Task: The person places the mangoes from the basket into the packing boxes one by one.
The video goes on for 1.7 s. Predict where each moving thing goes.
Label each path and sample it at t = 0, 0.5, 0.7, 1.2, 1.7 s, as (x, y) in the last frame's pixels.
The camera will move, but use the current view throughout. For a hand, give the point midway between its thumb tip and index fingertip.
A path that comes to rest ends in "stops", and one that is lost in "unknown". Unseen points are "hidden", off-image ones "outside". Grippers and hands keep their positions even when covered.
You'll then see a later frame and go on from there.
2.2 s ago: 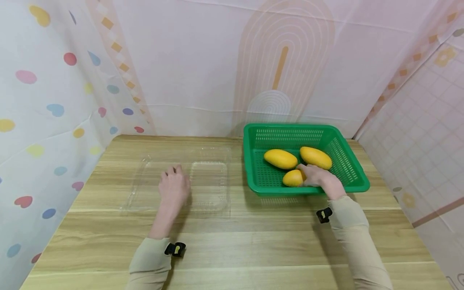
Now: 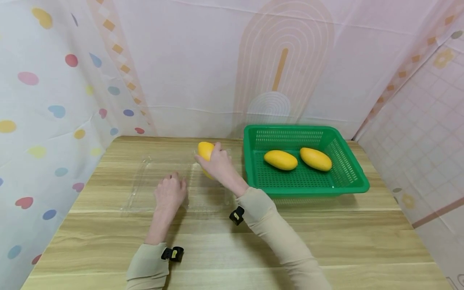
yellow mango: (208, 158) (203, 168) (204, 171) (198, 170) (198, 170)
right hand: (197, 151) (194, 157) (196, 160) (195, 161) (192, 159)

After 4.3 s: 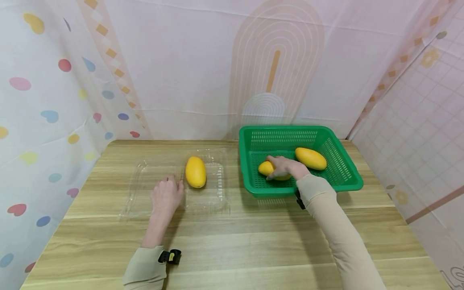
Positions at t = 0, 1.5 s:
yellow mango: (274, 170) (267, 153)
right hand: (254, 169) (249, 150)

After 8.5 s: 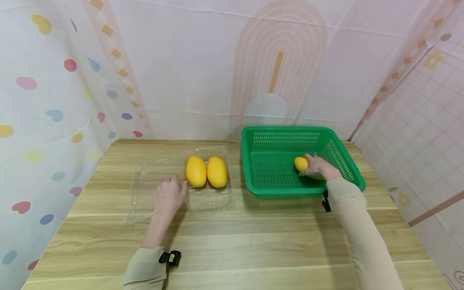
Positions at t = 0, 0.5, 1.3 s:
yellow mango: (309, 168) (307, 171) (291, 160)
right hand: (289, 164) (287, 167) (271, 157)

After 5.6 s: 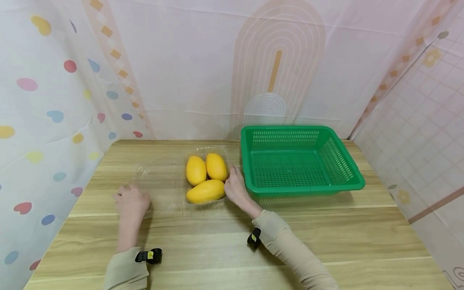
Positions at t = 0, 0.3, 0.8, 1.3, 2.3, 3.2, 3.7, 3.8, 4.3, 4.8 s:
clear plastic clamshell box: (182, 184) (182, 184) (181, 185) (180, 184) (186, 178) (198, 179) stops
left hand: (130, 192) (125, 201) (120, 199) (122, 204) (142, 156) (171, 167) stops
right hand: (219, 170) (219, 170) (218, 171) (217, 171) (211, 171) (213, 177) (215, 187) (215, 190) (217, 198) (216, 198)

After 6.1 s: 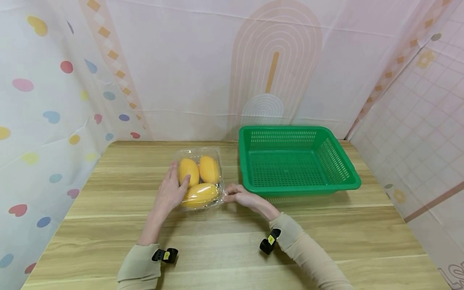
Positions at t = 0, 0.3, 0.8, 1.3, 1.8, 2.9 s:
clear plastic clamshell box: (199, 179) (198, 179) (198, 179) (193, 184) (192, 185) (197, 190)
right hand: (214, 199) (212, 194) (209, 179) (205, 183) (206, 164) (210, 163)

